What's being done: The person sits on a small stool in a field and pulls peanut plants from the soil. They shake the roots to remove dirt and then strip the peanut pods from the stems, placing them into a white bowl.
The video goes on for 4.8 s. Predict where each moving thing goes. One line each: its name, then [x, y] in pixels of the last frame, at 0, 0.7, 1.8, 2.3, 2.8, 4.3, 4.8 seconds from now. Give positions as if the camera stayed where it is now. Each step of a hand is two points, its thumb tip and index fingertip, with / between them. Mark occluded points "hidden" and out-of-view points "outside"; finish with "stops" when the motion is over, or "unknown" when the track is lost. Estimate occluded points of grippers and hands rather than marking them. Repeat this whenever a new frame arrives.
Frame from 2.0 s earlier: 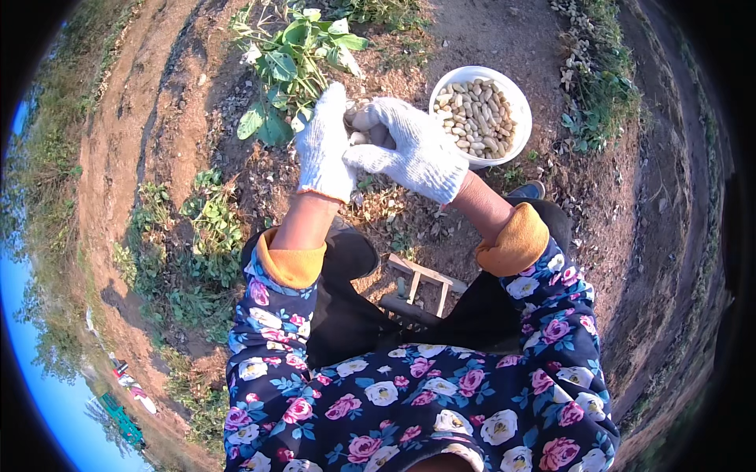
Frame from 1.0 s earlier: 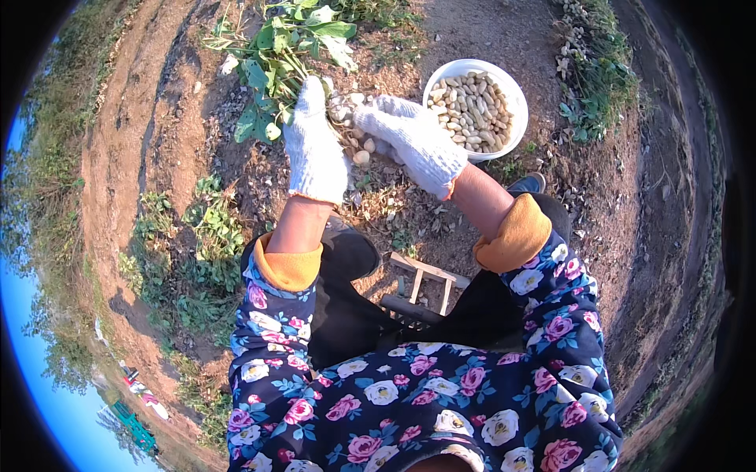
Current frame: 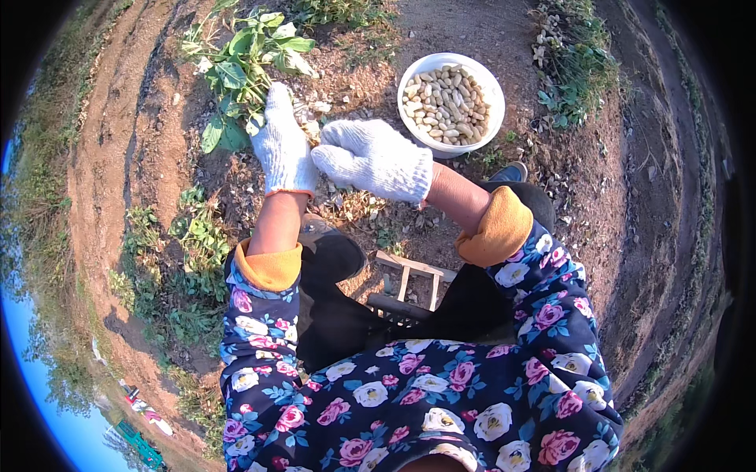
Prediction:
leafy peanut plant with pods: [262, 83] [285, 74] [323, 85] [258, 85] [248, 88] [194, 212] hidden
left hand: [274, 84]/[281, 87] [306, 94]/[313, 97] [349, 145]/[325, 118] [293, 116]/[307, 113] [272, 101]/[293, 92] [137, 168]/[124, 172] [323, 115]/[314, 89]
right hand: [316, 165]/[331, 165] [325, 141]/[341, 138] [319, 105]/[334, 114] [314, 126]/[321, 140] [346, 88]/[335, 105] [420, 113]/[426, 101] [549, 108]/[563, 97]

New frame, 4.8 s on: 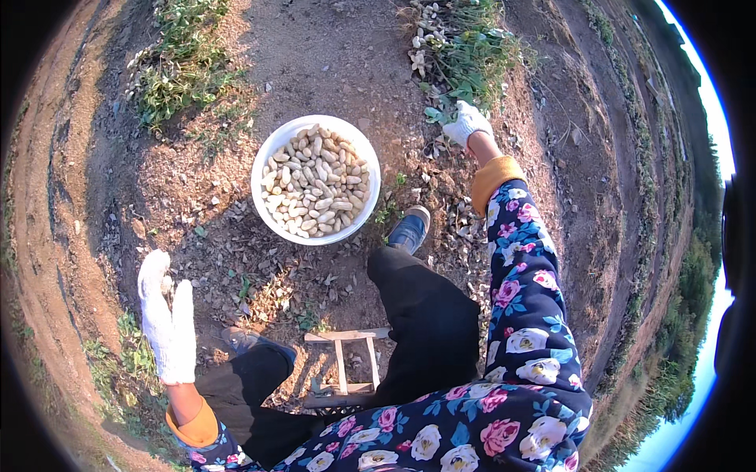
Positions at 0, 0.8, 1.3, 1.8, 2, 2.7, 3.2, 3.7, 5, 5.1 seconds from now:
leafy peanut plant with pods: [461, 80] [462, 151] [472, 269] [544, 199] [340, 320] outside [202, 448] [197, 425] [195, 433] [207, 389]
left hand: [180, 285]/[159, 258] [226, 271]/[213, 243] [227, 298]/[217, 272] [246, 344]/[233, 310] [230, 378]/[211, 333] [159, 340]/[136, 304] [195, 314]/[182, 289] [178, 300]/[185, 267] [188, 287]/[191, 270] [208, 287]/[207, 271]
right hand: [446, 126]/[461, 105] [474, 205]/[475, 201] [463, 264]/[479, 233] [568, 226]/[588, 192] [373, 307]/[398, 209] [215, 393]/[207, 372] [196, 347]/[186, 330] [195, 345]/[184, 328] [197, 366]/[198, 354] [227, 280]/[235, 257]

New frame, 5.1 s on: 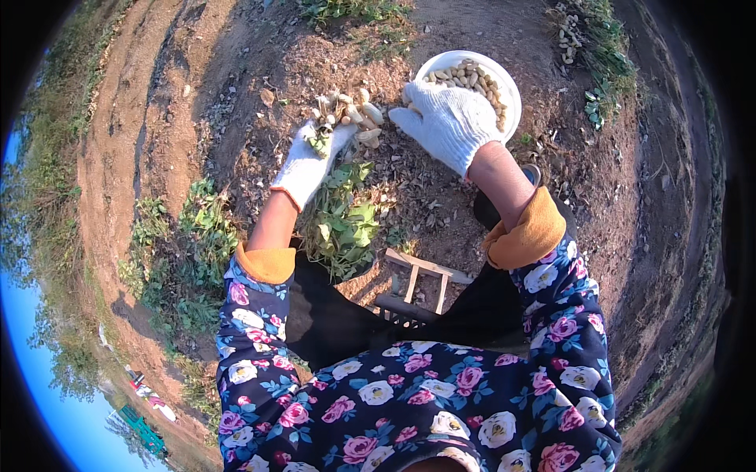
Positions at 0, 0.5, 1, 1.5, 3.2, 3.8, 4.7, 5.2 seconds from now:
leafy peanut plant with pods: [338, 186] [357, 194] [368, 205] [374, 204] [373, 197] [336, 188] [337, 183] [348, 198]
left hand: [355, 131]/[352, 124] [334, 126]/[347, 128] [361, 128]/[376, 122] [358, 123]/[381, 119] [341, 134]/[360, 120] [335, 138]/[330, 125] [318, 126]/[322, 120] [329, 129]/[335, 122]
right hand: [398, 111]/[411, 99] [335, 123]/[372, 78] [368, 81]/[364, 105] [374, 72]/[366, 98] [387, 87]/[383, 98] [403, 102]/[396, 136] [375, 125]/[393, 137] [345, 176]/[370, 164]

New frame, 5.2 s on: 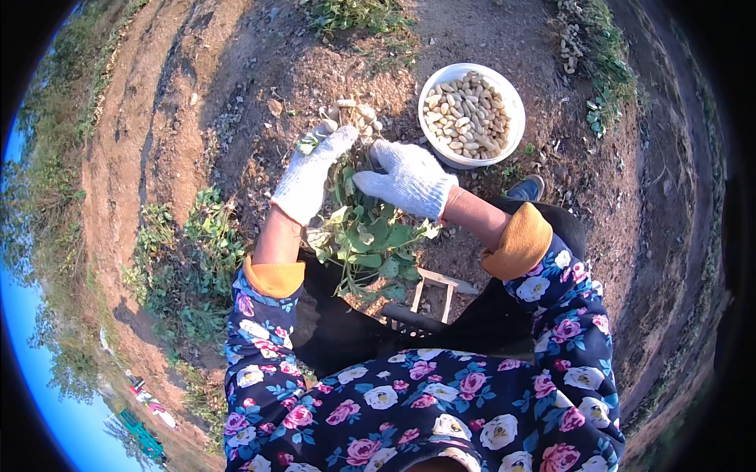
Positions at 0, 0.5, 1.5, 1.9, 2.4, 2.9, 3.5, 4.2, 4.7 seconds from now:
leafy peanut plant with pods: [360, 203] [371, 189] [352, 195] [354, 189] [318, 167] [351, 170] [365, 189] [372, 197] [379, 209]
left hand: [343, 136]/[349, 130] [347, 143]/[333, 126] [331, 143]/[336, 123] [352, 148]/[347, 129] [352, 155]/[353, 134] [315, 134]/[309, 117] [336, 139]/[335, 127] [339, 134]/[339, 121] [349, 148]/[348, 137]
right hand: [357, 181]/[382, 171] [358, 152]/[369, 145] [372, 178]/[354, 176] [352, 151]/[368, 140] [355, 175]/[359, 176] [434, 113]/[449, 103] [369, 169]/[367, 163] [353, 135]/[359, 138] [429, 78]/[426, 82]

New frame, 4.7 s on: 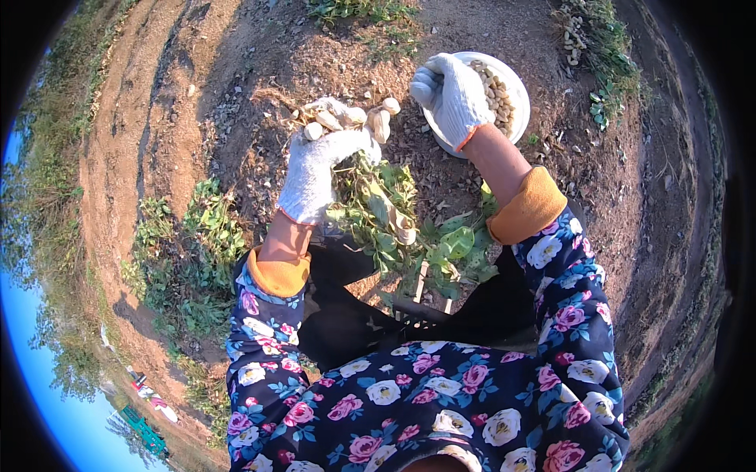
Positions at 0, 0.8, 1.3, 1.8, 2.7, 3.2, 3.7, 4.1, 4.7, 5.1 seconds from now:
leafy peanut plant with pods: [384, 195] [390, 217] [396, 216] [407, 218] [394, 228] [395, 225] [406, 213] [394, 198] [386, 194] [174, 180]
left hand: [353, 133]/[351, 122] [377, 147]/[367, 136] [367, 133]/[363, 132] [396, 147]/[396, 143] [386, 161]/[380, 154] [385, 149]/[384, 139] [402, 154]/[400, 131] [399, 159]/[370, 92] [386, 170]/[367, 101] [236, 146]/[207, 107]
right hand: [432, 65]/[429, 68] [377, 79]/[365, 114] [357, 108]/[368, 117] [374, 122]/[392, 113] [385, 125]/[386, 124] [364, 163]/[367, 139] [429, 81]/[422, 83] [401, 134]/[395, 112] [396, 159]/[396, 142] [437, 153]/[427, 134]

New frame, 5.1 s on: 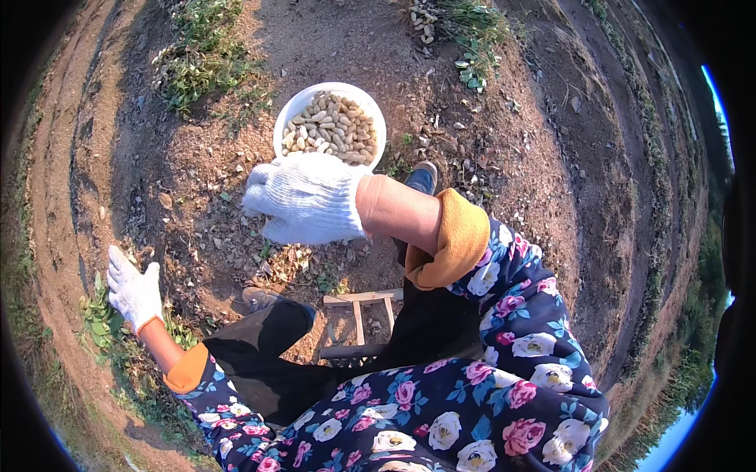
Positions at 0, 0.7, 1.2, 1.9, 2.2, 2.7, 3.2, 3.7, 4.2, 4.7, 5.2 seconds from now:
leafy peanut plant with pods: [121, 301] [136, 290] [136, 290] [136, 290] [136, 290] [136, 290] [136, 290] [136, 290] [136, 290] [136, 290] hidden
peanut plant with hairy roots: [461, 38] [460, 44] [448, 65] [481, 188] [495, 205] [632, 234] [253, 371] [313, 287] [271, 319] [197, 314] [74, 293]
left hand: [145, 267]/[109, 244] [337, 176]/[331, 150] [335, 175]/[331, 156] [335, 178]/[331, 156] [309, 220]/[301, 199] [325, 284]/[305, 246] [233, 349]/[230, 317] [251, 320]/[242, 309] [258, 302]/[232, 292] [205, 279]/[148, 254] [104, 218]/[86, 173]
right hand: [273, 225]/[263, 208] [467, 83]/[482, 78] [462, 96]/[462, 97] [471, 179]/[484, 141] [502, 207]/[503, 188] [640, 211]/[644, 154] [238, 332]/[227, 286] [312, 278]/[310, 256] [279, 343]/[271, 315] [242, 287]/[225, 236] [222, 265]/[211, 183]

